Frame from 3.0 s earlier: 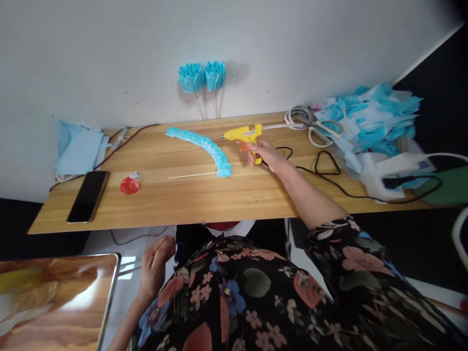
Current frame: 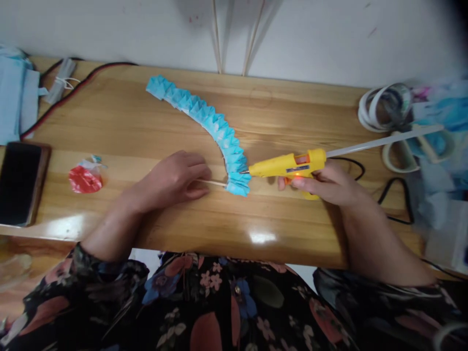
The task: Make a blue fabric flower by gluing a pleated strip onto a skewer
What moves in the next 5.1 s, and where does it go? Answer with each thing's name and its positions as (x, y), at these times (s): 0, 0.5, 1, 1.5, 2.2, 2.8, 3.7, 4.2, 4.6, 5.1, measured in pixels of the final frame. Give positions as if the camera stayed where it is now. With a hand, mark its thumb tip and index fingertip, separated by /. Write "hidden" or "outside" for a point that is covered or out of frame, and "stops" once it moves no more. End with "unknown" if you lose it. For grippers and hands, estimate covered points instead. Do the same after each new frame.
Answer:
yellow hot glue gun: (294, 167) (290, 165) (290, 166) (292, 164) (293, 165) (303, 158) (286, 161) (286, 162) (289, 162) (290, 159)
right hand: (289, 183)/(282, 187) (285, 180)/(283, 187) (285, 181)/(284, 187) (287, 180)/(287, 186) (286, 182)/(285, 186) (299, 173)/(290, 179) (277, 176)/(276, 185) (276, 176)/(279, 187) (279, 177)/(285, 186) (281, 176)/(277, 178)

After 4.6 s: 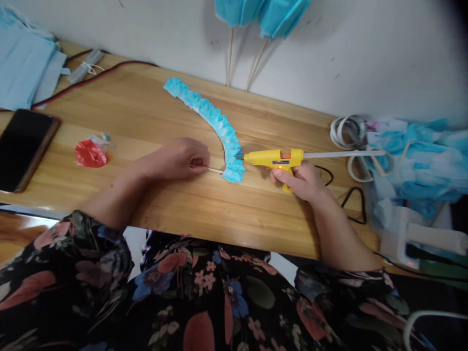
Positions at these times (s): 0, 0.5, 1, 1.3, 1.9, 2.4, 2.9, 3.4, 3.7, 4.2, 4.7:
yellow hot glue gun: (279, 160) (279, 159) (291, 154) (280, 153) (274, 156) (275, 156) (279, 155) (275, 159) (276, 161) (278, 160) (286, 153)
blue pleated fabric strip on a wooden skewer: (214, 116) (216, 117) (216, 116) (215, 115) (215, 116) (215, 116) (215, 116) (215, 115) (216, 115) (219, 115) (224, 117)
right hand: (270, 171)/(274, 182) (271, 171)/(267, 175) (284, 165)/(275, 173) (272, 163)/(262, 170) (266, 165)/(266, 178) (264, 167)/(268, 179) (269, 166)/(273, 180) (268, 170)/(272, 178) (269, 171)/(266, 172) (270, 170)/(268, 164) (278, 165)/(272, 167)

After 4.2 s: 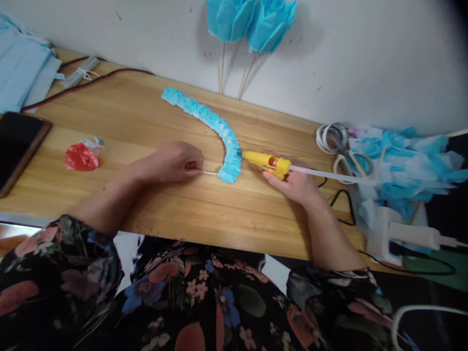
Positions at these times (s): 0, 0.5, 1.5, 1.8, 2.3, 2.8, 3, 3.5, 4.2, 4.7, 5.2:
yellow hot glue gun: (269, 164) (276, 157) (293, 142) (292, 143) (289, 143) stops
blue pleated fabric strip on a wooden skewer: (213, 121) (217, 123) (220, 125) (221, 125) (221, 129) (219, 127) (221, 126) (209, 149) stops
left hand: (197, 169)/(192, 174) (196, 169)/(191, 174) (199, 172)/(196, 174) (199, 174)/(194, 174) (193, 168)/(186, 171) (186, 158)/(181, 161) (189, 154)/(186, 158) (167, 186)/(165, 187) stops
right hand: (262, 174)/(260, 168) (269, 168)/(264, 171) (298, 139)/(272, 142) (298, 140)/(273, 145) (300, 139)/(270, 145) (296, 140)/(269, 148) (295, 139)/(270, 146) (290, 137)/(274, 144) (292, 140)/(275, 148) stops

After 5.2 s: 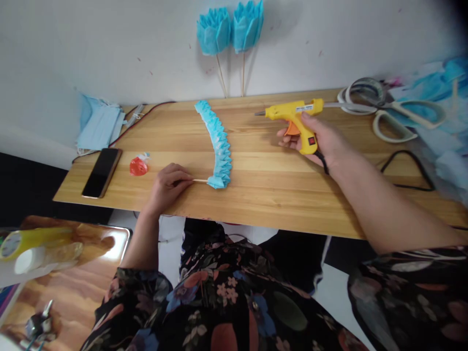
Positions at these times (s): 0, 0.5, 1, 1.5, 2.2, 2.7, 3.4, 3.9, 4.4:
yellow hot glue gun: (296, 116) (295, 117) (295, 117) (295, 117) (326, 99) (281, 104) (281, 106) (275, 115) (271, 118)
left hand: (192, 179)/(192, 181) (192, 178)/(193, 181) (192, 178)/(193, 181) (192, 178)/(193, 182) (193, 180)/(194, 182) (194, 180)/(196, 182) (192, 107)/(193, 109) (194, 105)/(196, 107) (201, 100)/(203, 102)
right hand: (297, 110)/(282, 122) (297, 111)/(282, 122) (296, 111)/(282, 122) (295, 111)/(281, 123) (326, 95)/(313, 104) (285, 92)/(272, 105) (281, 98)/(270, 115) (274, 110)/(268, 130) (269, 111)/(268, 132)

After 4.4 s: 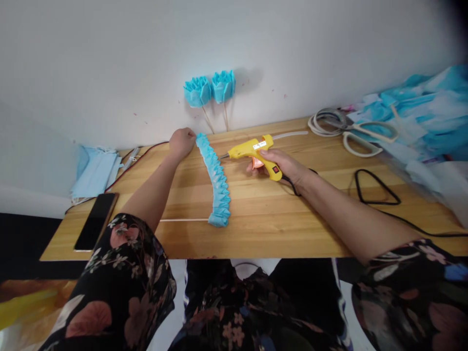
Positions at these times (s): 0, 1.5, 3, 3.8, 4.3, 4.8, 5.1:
yellow hot glue gun: (256, 152) (257, 148) (263, 143) (263, 143) (284, 138) (289, 147) (289, 147)
blue pleated fabric strip on a wooden skewer: (216, 175) (216, 162) stops
left hand: (192, 138)/(194, 140) (122, 161)/(126, 167) (212, 213)/(218, 206) (214, 206)/(214, 194) (191, 163)/(197, 158) (191, 170)/(198, 167) (196, 168)/(200, 171)
right hand: (253, 148)/(256, 163) (256, 145)/(248, 155) (259, 136)/(249, 146) (258, 135)/(246, 146) (273, 134)/(271, 141) unknown

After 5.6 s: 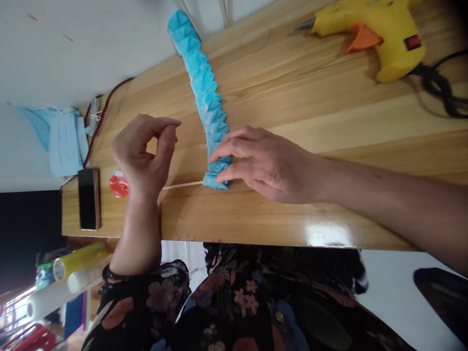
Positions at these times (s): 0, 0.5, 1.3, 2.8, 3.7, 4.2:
left hand: (168, 128)/(182, 127) (171, 130)/(181, 135) (196, 177)/(193, 181) (198, 180)/(195, 182) (193, 147)/(181, 161) (192, 146)/(189, 156)
right hand: (238, 168)/(220, 182) (235, 162)/(228, 180) (244, 144)/(234, 165) (237, 161)/(236, 180) (242, 156)/(228, 170) (248, 147)/(227, 161)

